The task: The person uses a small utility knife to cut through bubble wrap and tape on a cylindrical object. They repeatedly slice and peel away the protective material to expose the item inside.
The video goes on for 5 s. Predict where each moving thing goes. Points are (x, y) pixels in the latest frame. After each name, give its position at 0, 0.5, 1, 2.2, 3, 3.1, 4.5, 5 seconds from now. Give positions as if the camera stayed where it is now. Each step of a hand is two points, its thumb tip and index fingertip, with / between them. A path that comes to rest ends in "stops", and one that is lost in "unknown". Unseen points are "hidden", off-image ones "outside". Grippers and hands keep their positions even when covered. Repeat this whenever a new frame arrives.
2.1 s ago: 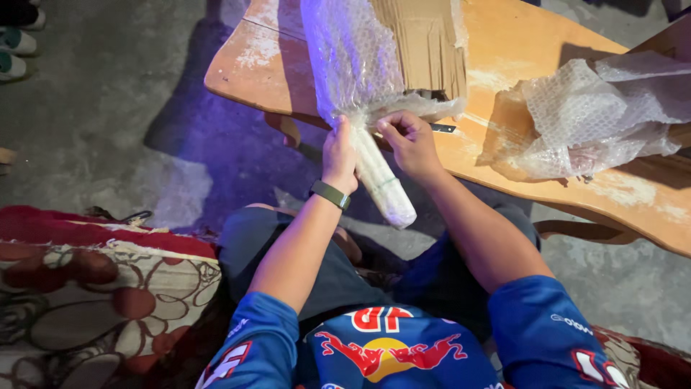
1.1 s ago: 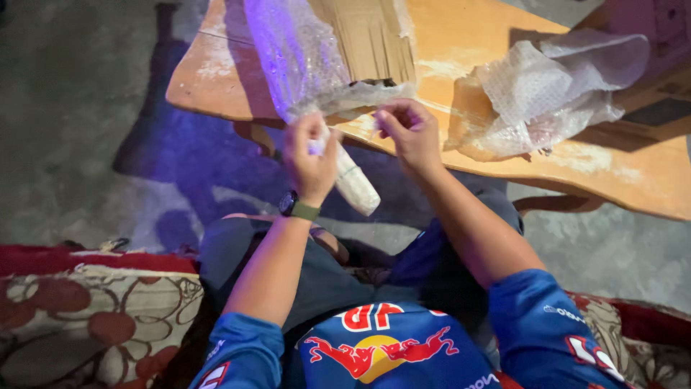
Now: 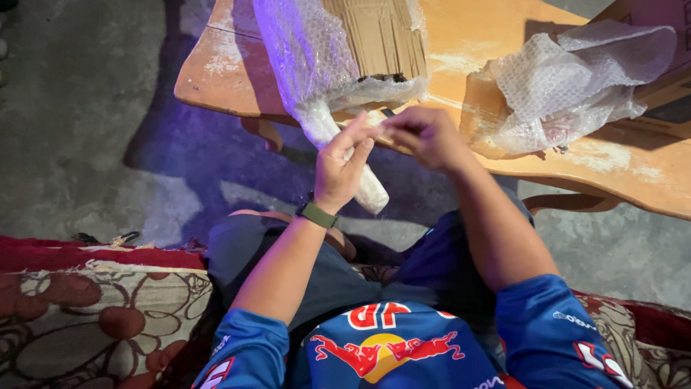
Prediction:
left hand: (372, 139)/(372, 120) (289, 108)/(281, 106) (289, 110)/(292, 113) (293, 99)/(294, 94) (291, 113)/(292, 111) (288, 133)/(289, 134) (321, 161)/(316, 145) (309, 114)/(304, 117)
right hand: (390, 133)/(389, 123) (508, 85)/(502, 77) (400, 115)/(412, 103) (369, 108)/(372, 100) (299, 86)/(304, 61) (298, 84)/(301, 58) (297, 77)/(299, 55) (297, 73)/(300, 51)

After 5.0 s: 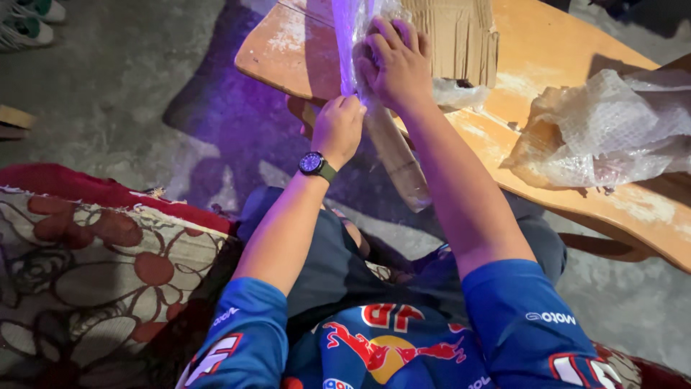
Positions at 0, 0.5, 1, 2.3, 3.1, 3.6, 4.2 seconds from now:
left hand: (364, 109)/(358, 111) (394, 174)/(386, 179) (352, 131)/(344, 123) (369, 125)/(370, 121) (361, 115)/(345, 117) (368, 111)/(367, 110) (362, 118)/(364, 110)
right hand: (362, 67)/(369, 46) (364, 58)/(371, 40) (386, 96)/(393, 83) (372, 112)/(386, 94) (382, 110)/(385, 109) (424, 133)/(433, 127) (431, 149)/(432, 146)

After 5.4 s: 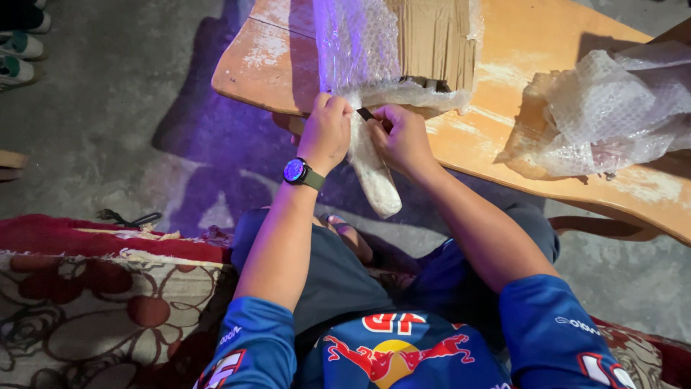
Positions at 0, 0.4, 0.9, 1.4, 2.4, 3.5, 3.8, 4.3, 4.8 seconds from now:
small black utility knife blade: (368, 116) (360, 116) (358, 121) (361, 121) (391, 111) (425, 128) stops
left hand: (348, 115)/(347, 109) (346, 115)/(347, 111) (349, 116)/(349, 111) (351, 116)/(352, 112) (357, 120)/(357, 117) (360, 120)/(361, 125) (361, 131)/(347, 140) (348, 140)/(337, 143) (375, 156)/(377, 156)
right hand: (370, 122)/(375, 119) (368, 123)/(371, 121) (371, 124)/(371, 121) (374, 124)/(375, 119) (398, 115)/(401, 116) (382, 169)/(373, 101) (380, 166)/(371, 99) (384, 164)/(373, 97) (380, 136)/(382, 112)

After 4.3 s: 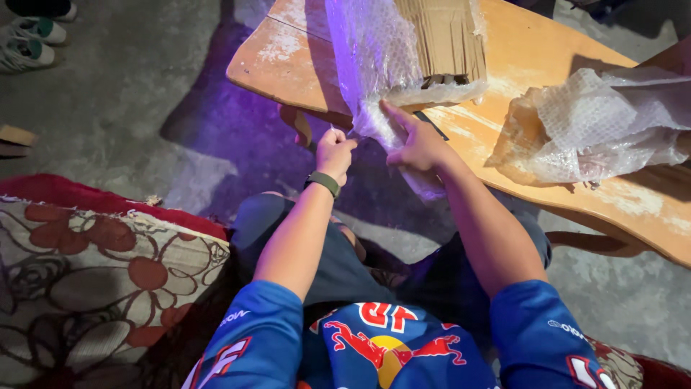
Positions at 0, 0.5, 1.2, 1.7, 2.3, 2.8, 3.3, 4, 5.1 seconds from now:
bubble-wrapped cardboard package with white cylindrical end: (396, 61) (397, 60) (393, 64) (394, 65) (392, 65) (397, 64) (390, 55) (414, 38) (414, 38)
crumpled strip of clear tape: hidden hidden hidden hidden hidden hidden (490, 85) (402, 136) (430, 92)
left hand: (356, 141)/(345, 143) (380, 159)/(382, 159) (381, 145)/(392, 152) (375, 146)/(389, 147) (383, 142)/(377, 132) (379, 138)/(374, 128) (363, 121)/(354, 118) (418, 172)/(392, 120) (429, 113)/(432, 94)
right hand: (391, 163)/(385, 99) (389, 136)/(392, 115) (376, 136)/(372, 129) (378, 140)/(375, 135) (390, 125)/(396, 128) (406, 117)/(411, 121) (513, 102)/(509, 101) (404, 137)/(407, 128) (442, 116)/(447, 96)

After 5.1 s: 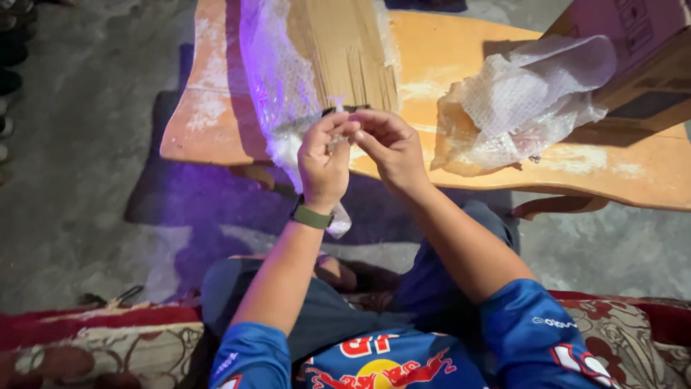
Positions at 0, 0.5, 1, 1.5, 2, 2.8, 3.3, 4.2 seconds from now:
crumpled strip of clear tape: (341, 117) (337, 123) (347, 139) (357, 134) (372, 129) hidden hidden hidden
left hand: (348, 136)/(344, 118) (348, 142)/(332, 133) (354, 140)/(354, 126) (352, 142)/(353, 136) (376, 153)/(372, 131) (369, 155)/(365, 131) (362, 150)/(360, 133) (298, 155)/(290, 143)
right hand: (359, 136)/(358, 116) (357, 145)/(356, 138) (360, 149)/(360, 137) (364, 140)/(365, 116) (378, 132)/(376, 114) (433, 98)/(436, 91) (439, 126)/(439, 115) (339, 181)/(350, 130)

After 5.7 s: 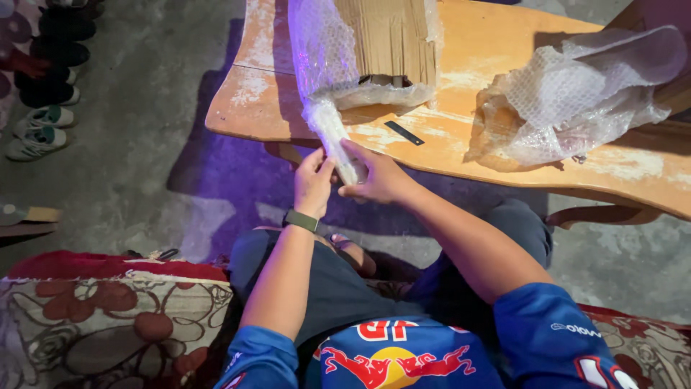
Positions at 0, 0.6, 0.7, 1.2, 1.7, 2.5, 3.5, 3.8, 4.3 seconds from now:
small black utility knife blade: (404, 133) (404, 133) (404, 133) (404, 133) (401, 129) (398, 132) (393, 160) (403, 139) (378, 150)
left hand: (333, 158)/(335, 147) (335, 153)/(328, 138) (336, 144)/(339, 136) (336, 160)/(331, 155) (347, 158)/(345, 157) (351, 164)/(347, 164) (358, 164)/(356, 154) (353, 157)/(352, 155) (354, 163)/(349, 159)
right hand: (346, 195)/(347, 141) (352, 167)/(353, 151) (352, 168)/(353, 151) (359, 155)/(362, 136) (412, 136)/(409, 126) (404, 142)/(402, 128) (412, 171)/(411, 168) (412, 148)/(406, 134) (382, 159)/(382, 152)

